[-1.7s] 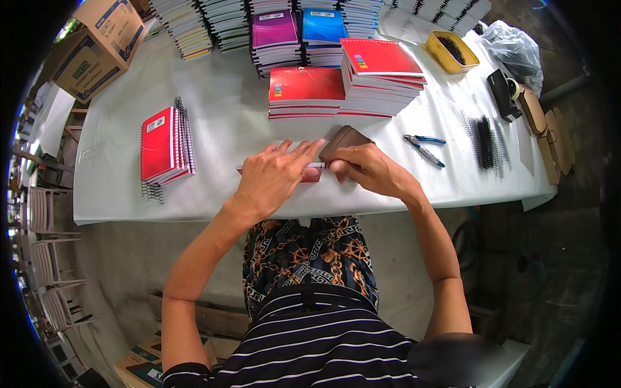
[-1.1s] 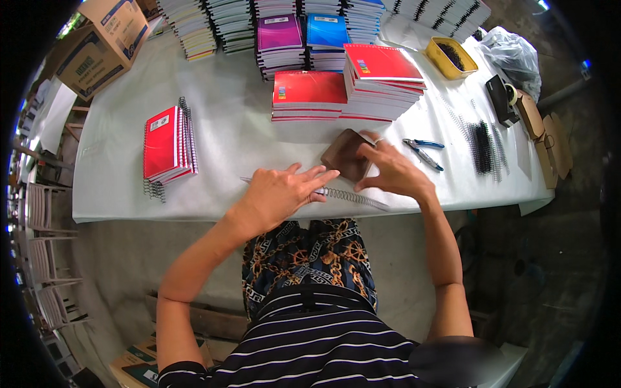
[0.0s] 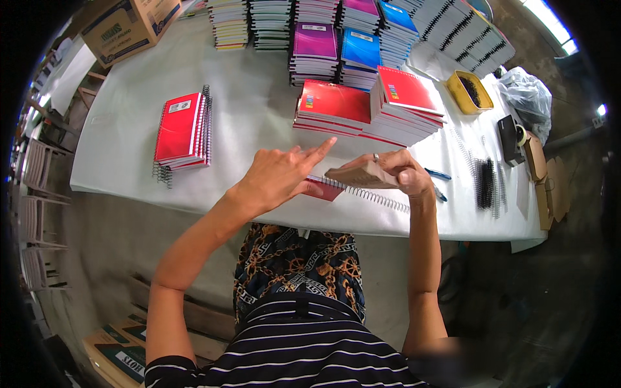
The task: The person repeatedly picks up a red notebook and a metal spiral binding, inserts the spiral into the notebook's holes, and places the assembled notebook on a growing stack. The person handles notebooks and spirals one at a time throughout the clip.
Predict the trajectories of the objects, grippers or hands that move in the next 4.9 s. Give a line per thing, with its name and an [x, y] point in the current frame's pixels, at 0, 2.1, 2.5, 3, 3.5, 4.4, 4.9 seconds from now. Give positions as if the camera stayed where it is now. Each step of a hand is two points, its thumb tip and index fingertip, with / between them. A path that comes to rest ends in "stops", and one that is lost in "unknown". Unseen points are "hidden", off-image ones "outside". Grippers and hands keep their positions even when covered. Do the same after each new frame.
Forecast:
red notebook: [318, 188] [315, 187] [300, 170] [303, 164] [306, 161] [177, 124] [177, 124]
red notebook: [335, 102] [335, 102] [335, 102] [335, 102] [335, 102] [334, 98] [307, 166]
black spiral coil: [364, 194] [326, 180] [306, 178] [318, 167] [314, 166] [198, 118] [198, 118]
brown leather pad: [361, 175] [345, 159] [359, 173] stops
blue-handled pliers: [437, 182] [437, 182] [437, 182] [338, 219] [323, 208] [432, 182] [432, 182]
left hand: [319, 194]/[335, 137] [296, 183]/[299, 149] [299, 190]/[297, 156] [314, 193]/[311, 160] [301, 185]/[304, 150] [231, 155]/[214, 116] [290, 148]/[305, 132]
right hand: [376, 187]/[350, 175] [362, 172]/[350, 154] [395, 189]/[406, 163] [331, 227]/[335, 203] [335, 208]/[326, 201] [341, 123]/[336, 110] [330, 189]/[345, 157]

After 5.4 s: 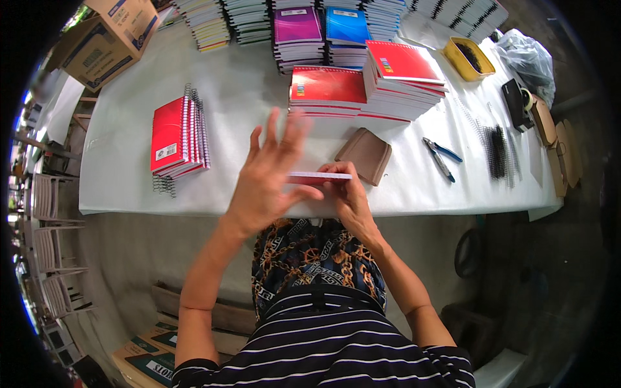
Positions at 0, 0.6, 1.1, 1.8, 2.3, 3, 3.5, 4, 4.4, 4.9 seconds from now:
red notebook: [315, 178] [322, 179] [325, 182] [327, 177] [325, 177] [326, 193] [324, 182] [321, 180] [319, 177] [317, 174]
black spiral coil: hidden [479, 134] [465, 117] [372, 171] [366, 174] [367, 204] [380, 188] [363, 180] [363, 180] [376, 182]
brown leather pad: [365, 155] [365, 155] [365, 155] [365, 155] [365, 155] [367, 151] [373, 168] [354, 166] [354, 162] [349, 159]
left hand: [320, 185]/[312, 125] [327, 180]/[334, 140] [327, 185]/[339, 150] [325, 177]/[343, 143] [323, 179]/[343, 142] [334, 195]/[353, 150] [323, 186]/[330, 139] [319, 183]/[321, 130] [318, 181]/[315, 129] [315, 179]/[316, 141]
right hand: [324, 185]/[325, 172] [466, 127]/[472, 123] [446, 108]/[455, 100] [363, 177]/[360, 163] [355, 182]/[352, 173] [374, 173]/[366, 150] [390, 175]/[363, 167] [385, 169]/[356, 168] [372, 163]/[348, 159] [369, 160]/[349, 154]

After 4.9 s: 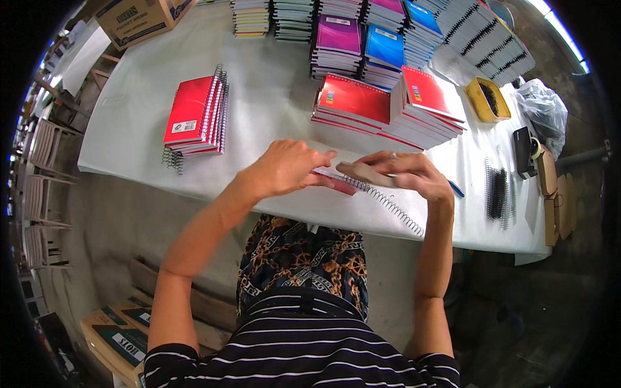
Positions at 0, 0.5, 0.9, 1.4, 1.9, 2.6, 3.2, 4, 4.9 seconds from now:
red notebook: [333, 182] [321, 181] [325, 178] [322, 182] [321, 178] [324, 158] [325, 158] [186, 108] [192, 107]
black spiral coil: [385, 202] [365, 197] [364, 188] [343, 184] [330, 169] [340, 165] [336, 164] [185, 100] [215, 102]
brown leather pad: [367, 175] [348, 174] [353, 172] [327, 163] [364, 150] [372, 172] stops
blue-handled pliers: [454, 189] [454, 189] [454, 189] [454, 189] [454, 189] [391, 206] [338, 210] [446, 191] [446, 191]
left hand: [329, 186]/[337, 150] [324, 191]/[337, 152] [318, 183]/[324, 120] [313, 178]/[304, 119] [304, 176]/[310, 139] [327, 192]/[324, 156] [320, 185]/[322, 149] [124, 141]/[147, 70] [193, 105]/[168, 71]
right hand: [386, 180]/[366, 171] [380, 187]/[361, 175] [373, 178]/[354, 168] [359, 174]/[340, 165] [376, 166]/[374, 150] [385, 210]/[392, 191] [343, 216]/[338, 205] [264, 154]/[273, 86] [366, 122]/[364, 96]

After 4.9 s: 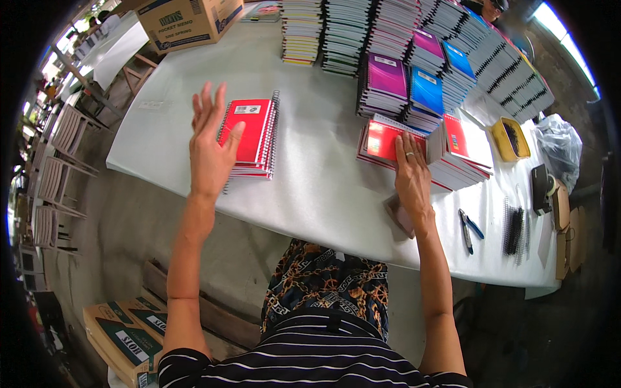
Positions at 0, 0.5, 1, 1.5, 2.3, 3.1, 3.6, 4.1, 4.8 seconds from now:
red notebook: [390, 144] [386, 153] [390, 143] [390, 142] [365, 222] [383, 228] [383, 224] [386, 224] [376, 239]
black spiral coil: hidden hidden hidden hidden hidden [513, 222] [482, 206] [417, 230] [409, 268]
left hand: [243, 128]/[220, 89] [351, 166]/[340, 147] [347, 157]/[345, 150] [347, 154]/[349, 151] [357, 223]/[344, 163] [372, 226]/[400, 202] [373, 220]/[399, 196] [380, 223]/[402, 196] [367, 241]/[396, 218]
right hand: [401, 160]/[401, 136] [395, 164]/[394, 143] [387, 152]/[398, 147] [388, 153]/[397, 146] [375, 228]/[386, 216] [500, 203]/[507, 204] [476, 204]/[476, 195] [405, 232]/[404, 221] [410, 230]/[412, 223]

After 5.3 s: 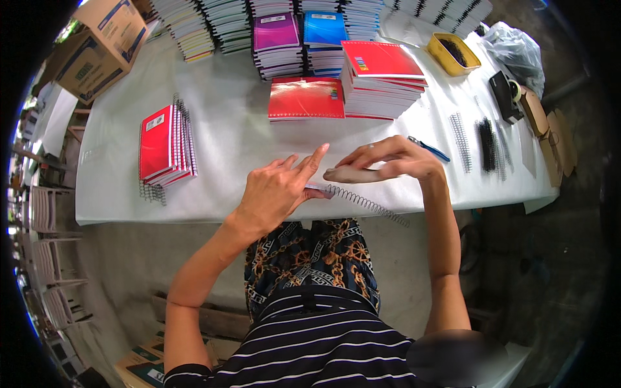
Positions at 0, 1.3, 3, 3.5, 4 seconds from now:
red notebook: [312, 192] [285, 180] [304, 157] [201, 126] [151, 143]
black spiral coil: [367, 203] [315, 184] [316, 161] [209, 127] [168, 134]
brown leather pad: [355, 175] [312, 159] [355, 154] stops
blue-handled pliers: [429, 149] [429, 149] [326, 203] [407, 144] [427, 155]
left hand: [315, 196]/[329, 142] [293, 186]/[279, 119] [305, 187]/[302, 149] [230, 146]/[206, 108] [189, 169]/[166, 135]
right hand: [382, 179]/[354, 171] [336, 161]/[315, 157] [321, 213]/[326, 192] [409, 147]/[407, 141] [336, 132]/[330, 114]

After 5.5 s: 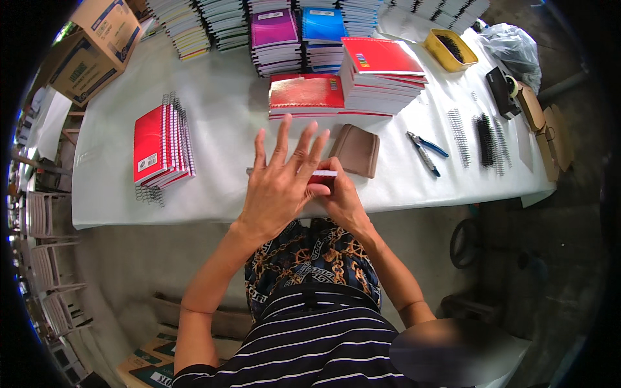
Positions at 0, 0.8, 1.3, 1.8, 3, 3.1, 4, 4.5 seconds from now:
black spiral coil: hidden [460, 130] [460, 127] [370, 171] [365, 195] [364, 196] [355, 178] [343, 173]
brown leather pad: [355, 150] [355, 150] [355, 150] [355, 150] [360, 160] [341, 175] [333, 163] [326, 154]
left hand: [320, 186]/[317, 135] [320, 188]/[319, 151] [318, 183]/[326, 146] [322, 183]/[324, 147] [320, 191]/[325, 139] [319, 191]/[325, 141] [307, 181]/[315, 130] [309, 173]/[308, 116]
right hand: [310, 187]/[315, 172] [449, 122]/[456, 120] [453, 117]/[459, 118] [344, 176]/[338, 161] [382, 171]/[360, 155] [360, 182]/[342, 169] [351, 166]/[337, 158] [353, 158]/[333, 149]

